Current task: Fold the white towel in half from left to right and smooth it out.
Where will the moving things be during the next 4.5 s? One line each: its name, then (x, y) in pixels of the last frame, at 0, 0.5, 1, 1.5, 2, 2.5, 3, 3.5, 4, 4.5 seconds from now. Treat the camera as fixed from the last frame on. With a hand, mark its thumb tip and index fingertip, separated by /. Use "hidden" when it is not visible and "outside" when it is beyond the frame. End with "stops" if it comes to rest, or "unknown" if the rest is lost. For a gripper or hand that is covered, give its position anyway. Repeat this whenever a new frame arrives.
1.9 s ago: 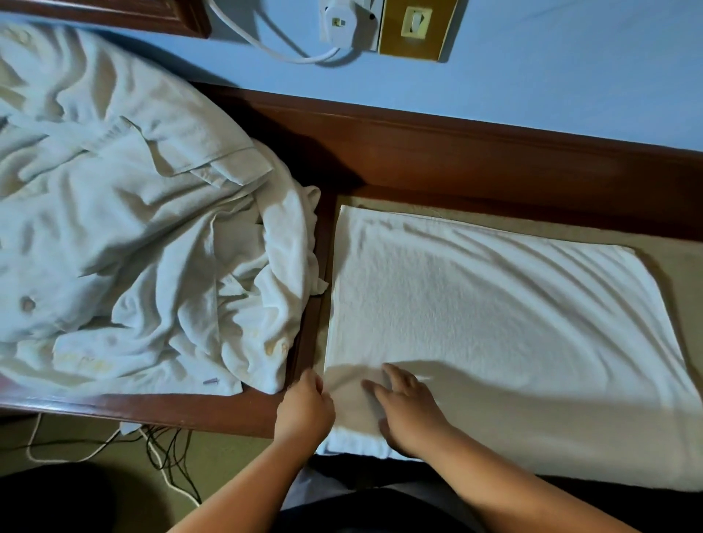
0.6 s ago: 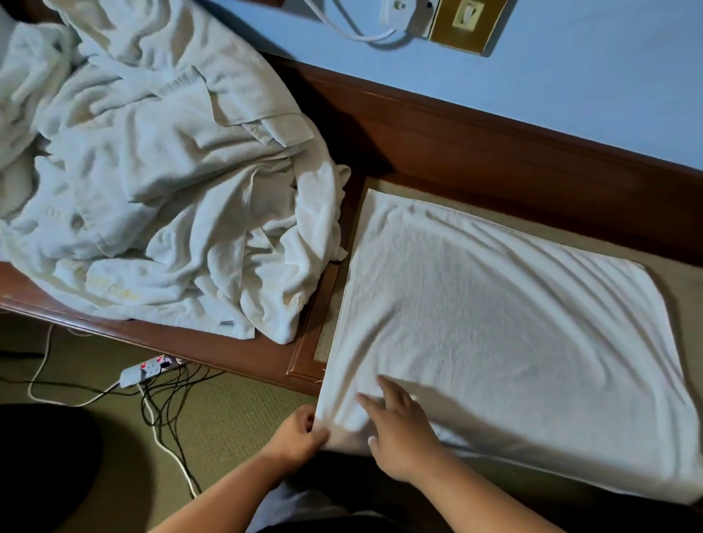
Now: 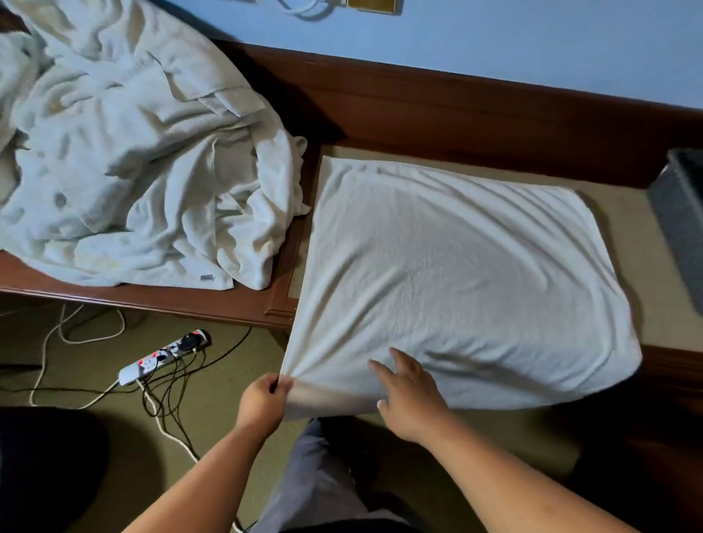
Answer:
white towel with gold hotel lettering: (456, 286) (456, 263) (436, 255) (454, 240) (484, 244) (499, 245) (502, 237) (492, 248) stops
left hand: (288, 379)/(289, 388) (310, 339)/(305, 324) (382, 307)/(387, 302) (505, 298)/(509, 285) (562, 275)/(559, 258) (557, 251)/(553, 236) (578, 253)/(572, 231) (586, 316)/(581, 290) (594, 335)/(591, 306) (556, 297)/(550, 268)
right hand: (380, 395)/(372, 353) (379, 371)/(368, 333) (433, 344)/(439, 305) (580, 324)/(590, 303) (608, 261)/(609, 262) (567, 217)/(584, 220) (592, 218)/(598, 222) (619, 313)/(620, 317) (635, 343)/(635, 339) (603, 254)/(609, 264)

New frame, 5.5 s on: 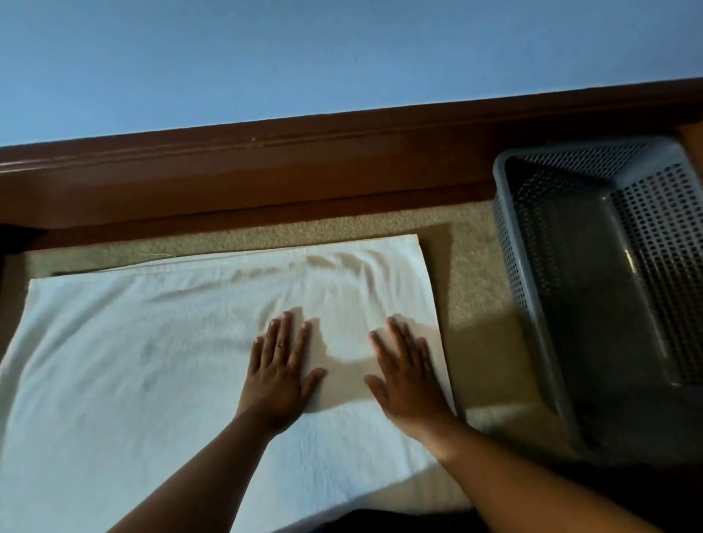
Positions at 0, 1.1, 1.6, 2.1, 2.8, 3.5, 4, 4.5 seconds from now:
white towel with gold hotel lettering: (225, 385) (180, 436) (136, 469) (177, 508) (292, 428) (275, 469) (277, 446) (279, 418)
left hand: (321, 368)/(302, 321) (4, 531)/outside outside/(0, 529) outside outside outside outside (179, 505)/(179, 444)
right hand: (370, 377)/(373, 335) outside/(66, 503) outside outside outside outside outside (209, 520)/(244, 446)

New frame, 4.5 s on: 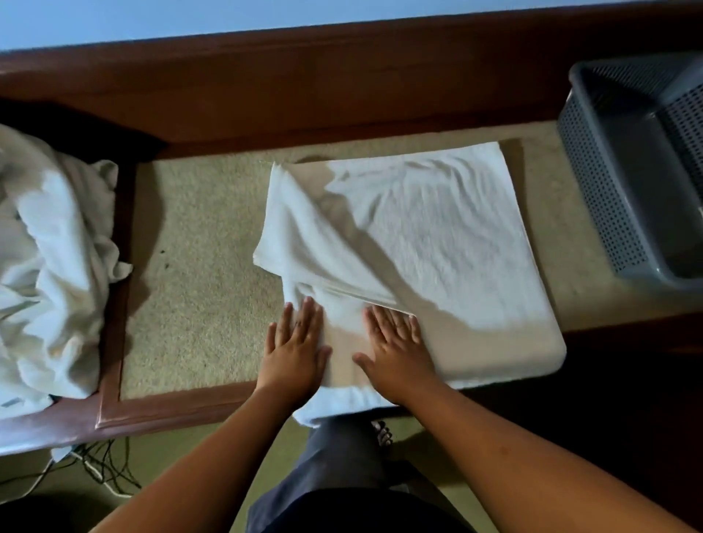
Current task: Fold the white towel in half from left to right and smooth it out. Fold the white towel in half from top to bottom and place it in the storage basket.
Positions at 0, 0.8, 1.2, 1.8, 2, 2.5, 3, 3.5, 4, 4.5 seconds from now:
white towel with gold hotel lettering: (406, 275) (394, 256) (395, 260) (412, 271) (414, 275) (416, 285) (384, 292) (360, 297) (361, 297) (361, 304)
left hand: (327, 346)/(314, 306) (303, 168)/(283, 166) (292, 171)/(273, 161) (377, 344)/(352, 304) (388, 352)/(356, 313) (404, 380)/(377, 334) (326, 424)/(330, 374) (347, 407)/(331, 394) (351, 434)/(347, 424) (337, 432)/(337, 425)
right hand: (357, 353)/(370, 307) (361, 197)/(386, 169) (375, 191)/(377, 177) (493, 338)/(524, 302) (516, 327)/(559, 307) (531, 342)/(544, 338) (441, 352)/(448, 327) (388, 408)/(381, 393) (430, 404)/(425, 410) (426, 455)/(422, 450)

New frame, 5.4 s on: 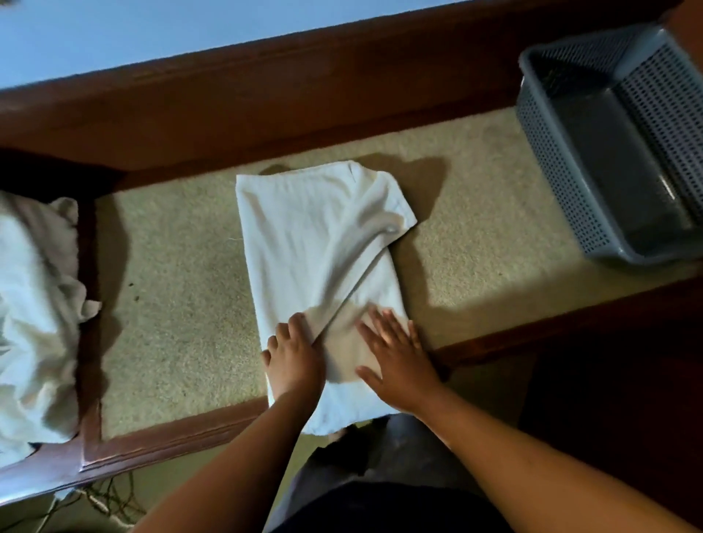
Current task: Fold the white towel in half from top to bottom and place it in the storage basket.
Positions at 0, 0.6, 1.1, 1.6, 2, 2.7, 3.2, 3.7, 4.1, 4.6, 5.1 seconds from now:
white towel with gold hotel lettering: (327, 286) (327, 269) (322, 264) (327, 294) (333, 324) (342, 372) (348, 438) (318, 340) (297, 276) (306, 242) (312, 241)
left hand: (312, 337)/(299, 322) (296, 180)/(299, 189) (255, 192)/(253, 205) (310, 332)/(292, 341) (327, 448)/(312, 433) (328, 528)/(293, 494) outside/(361, 507) (250, 425)/(255, 400) (233, 236)/(230, 216) (255, 178)/(247, 169) (240, 194)/(241, 205)
right hand: (359, 367)/(361, 320) (341, 257)/(345, 210) (310, 196)/(329, 153) (378, 314)/(397, 306) (395, 401)/(407, 397) (422, 504)/(430, 513) outside/(423, 493) (411, 293)/(408, 294) (394, 179)/(381, 174) (356, 149)/(368, 148) (350, 158)/(373, 158)

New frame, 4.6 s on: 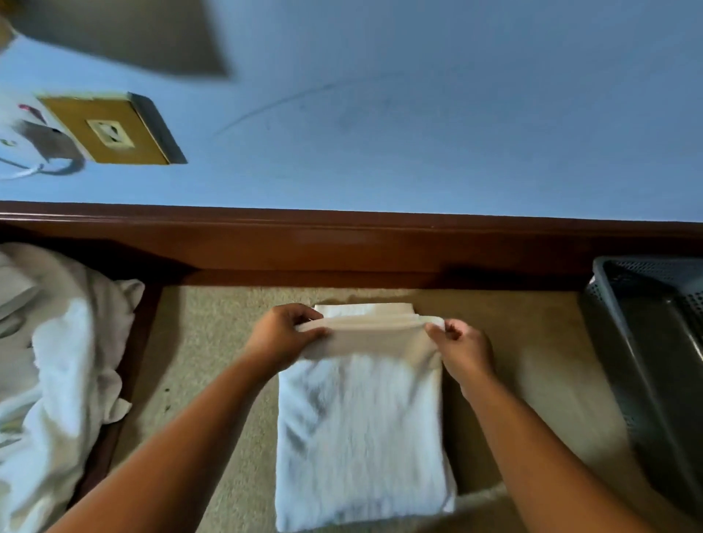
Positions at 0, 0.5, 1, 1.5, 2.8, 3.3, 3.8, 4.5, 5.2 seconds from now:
white towel with gold hotel lettering: (362, 412) (362, 397) (361, 393) (354, 375) (348, 415) (514, 503) outside outside (694, 387)
left hand: (329, 333)/(324, 322) (302, 325)/(299, 335) (323, 314)/(313, 313) (286, 466)/(276, 430) (306, 499)/(304, 477) outside outside outside (697, 492)/(666, 474)
right hand: (430, 323)/(440, 319) (413, 310)/(433, 310) (381, 308)/(394, 309) (452, 454)/(448, 422) (404, 466)/(409, 465) (622, 490)/(606, 499) outside outside outside

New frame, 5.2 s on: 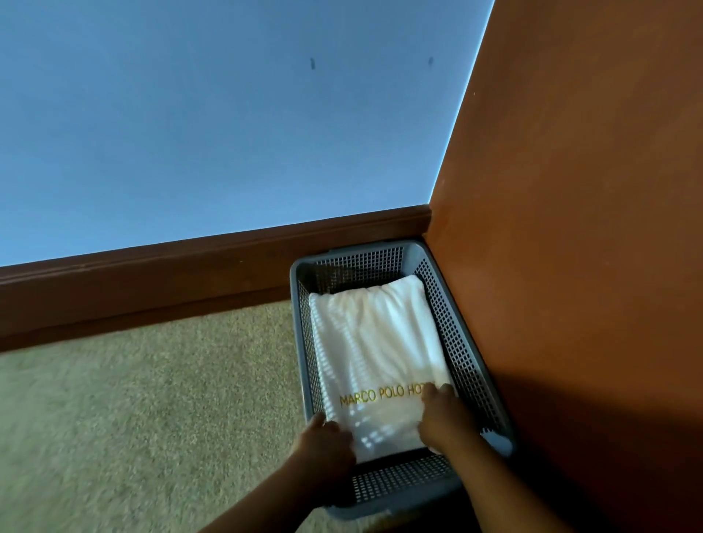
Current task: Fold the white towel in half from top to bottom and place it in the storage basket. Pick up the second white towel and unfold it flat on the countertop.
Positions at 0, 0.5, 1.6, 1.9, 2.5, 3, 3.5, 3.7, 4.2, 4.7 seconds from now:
white towel with gold hotel lettering: (379, 363) (376, 360) (377, 363) (372, 382) hidden hidden hidden hidden hidden hidden
left hand: (347, 468)/(339, 456) (351, 385)/(352, 361) (352, 446)/(353, 415) (263, 502)/(310, 483) outside outside outside outside outside outside
right hand: (417, 422)/(423, 393) (407, 372)/(410, 365) (433, 435)/(417, 387) (418, 443)/(414, 432) outside outside outside outside outside outside

